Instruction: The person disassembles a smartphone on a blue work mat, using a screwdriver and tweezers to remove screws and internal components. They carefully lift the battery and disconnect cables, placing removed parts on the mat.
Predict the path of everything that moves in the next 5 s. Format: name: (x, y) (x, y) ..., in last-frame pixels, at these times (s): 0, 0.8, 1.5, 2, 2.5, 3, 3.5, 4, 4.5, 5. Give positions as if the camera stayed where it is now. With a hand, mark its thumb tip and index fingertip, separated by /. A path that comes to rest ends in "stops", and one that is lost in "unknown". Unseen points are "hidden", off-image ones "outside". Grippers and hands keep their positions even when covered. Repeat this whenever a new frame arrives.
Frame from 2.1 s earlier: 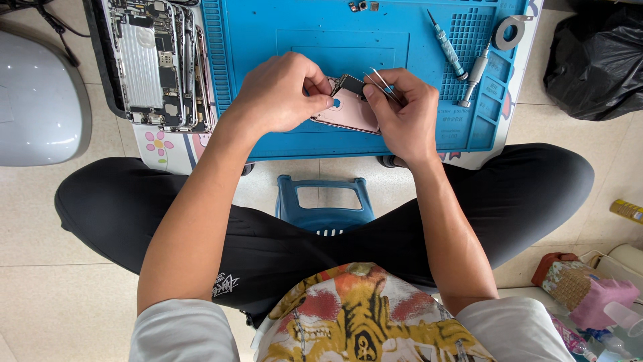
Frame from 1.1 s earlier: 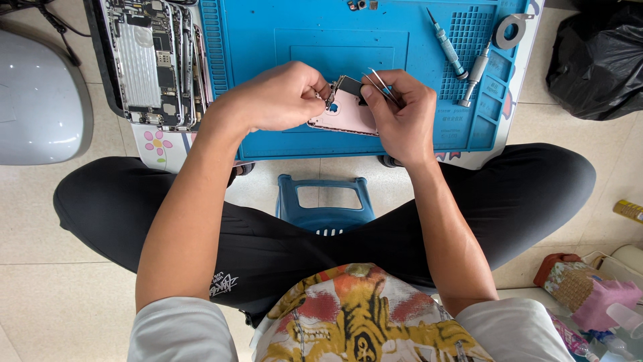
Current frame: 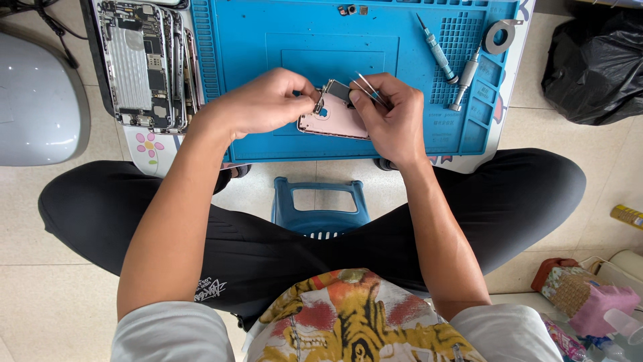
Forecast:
pink phone back housing: (335, 117) (335, 121) (329, 125) (328, 128) (328, 124) stops
narrow dark logic board: (344, 93) (340, 112) (334, 122) (333, 119) (367, 109) (374, 117) stops
curved metal tweezers: (374, 94) (370, 107) (359, 113) (362, 112) (388, 107) (403, 117) (427, 109) (422, 115) stops
light blue precision screwdriver: (437, 51) (437, 51) (437, 51) (437, 51) (437, 51) (437, 51) (437, 51) (437, 51) (444, 47) (396, 86)
left hand: (314, 103)/(319, 115) (310, 112)/(306, 113) (304, 111)/(306, 108) (303, 112)/(306, 113) (297, 127)/(294, 126) (284, 109)/(287, 107) (309, 108)/(298, 77) (316, 97)/(310, 94) (308, 112)/(280, 90) (290, 113)/(273, 123)
right hand: (356, 90)/(352, 85) (356, 105)/(353, 98) (349, 112)/(344, 104) (350, 110)/(345, 100) (379, 102)/(380, 82) (397, 109)/(408, 92) (433, 100)/(438, 94) (448, 68)/(451, 62) (439, 57)/(448, 49) (384, 89)/(377, 83)

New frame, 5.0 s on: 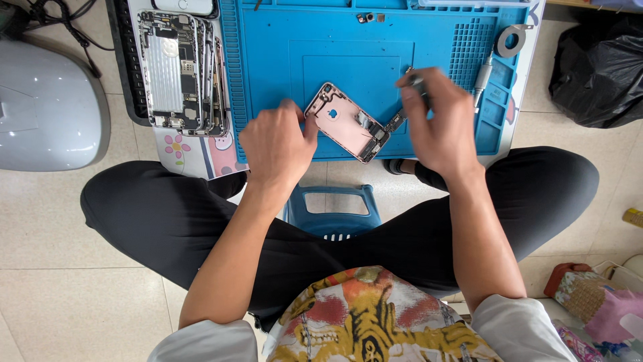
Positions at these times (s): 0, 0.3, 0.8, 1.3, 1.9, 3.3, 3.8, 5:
pink phone back housing: (346, 122) (345, 112) (351, 86) (353, 76) (349, 73) (344, 75) stops
light blue precision screwdriver: (418, 86) (385, 122) (393, 112) (440, 83) (389, 62) hidden hidden hidden
left hand: (312, 115)/(295, 125) (314, 88)/(307, 93) (345, 100)/(339, 68) (334, 86)/(342, 64) (340, 81)/(333, 84) (343, 82)/(333, 79) (342, 81)/(333, 76) (343, 81)/(335, 73)
right hand: (407, 89)/(399, 84) (371, 127)/(375, 116) (375, 116)/(376, 109) (442, 67)/(438, 75) (364, 68)/(372, 54) (344, 59)/(357, 56) (339, 68)/(350, 59) (337, 68)/(352, 64)

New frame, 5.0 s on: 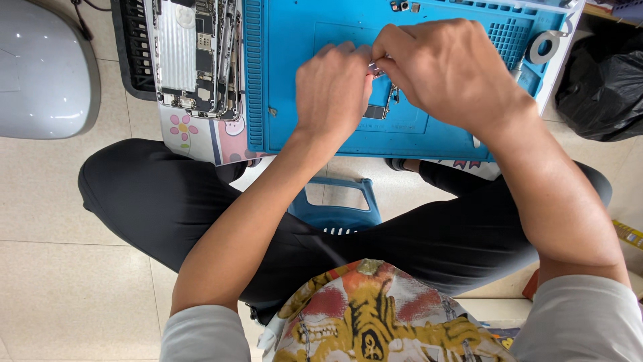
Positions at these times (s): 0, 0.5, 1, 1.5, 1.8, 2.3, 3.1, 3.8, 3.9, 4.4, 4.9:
right hand: (376, 59)/(394, 57) (390, 60)/(396, 46) (374, 74)/(413, 56) (384, 66)/(391, 53) (378, 65)/(387, 55) (378, 55)/(385, 49) (388, 58)/(387, 41) (380, 46)/(391, 44) (383, 58)/(379, 46) (394, 59)/(384, 49) (388, 56)/(385, 46)

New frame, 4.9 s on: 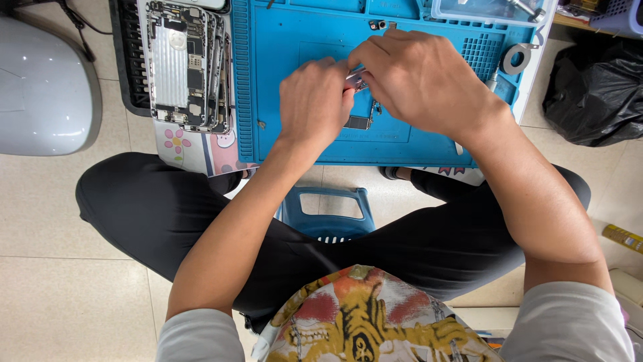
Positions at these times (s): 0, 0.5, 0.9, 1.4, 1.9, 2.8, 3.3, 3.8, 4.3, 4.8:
right hand: (365, 71)/(361, 63) (368, 71)/(366, 61) (360, 69)/(370, 67) (361, 67)/(377, 60) (360, 68)/(381, 77) (363, 68)/(380, 75) (365, 72)/(375, 68) (369, 72)/(378, 69) (371, 71)/(389, 66) (532, 71)/(535, 45)

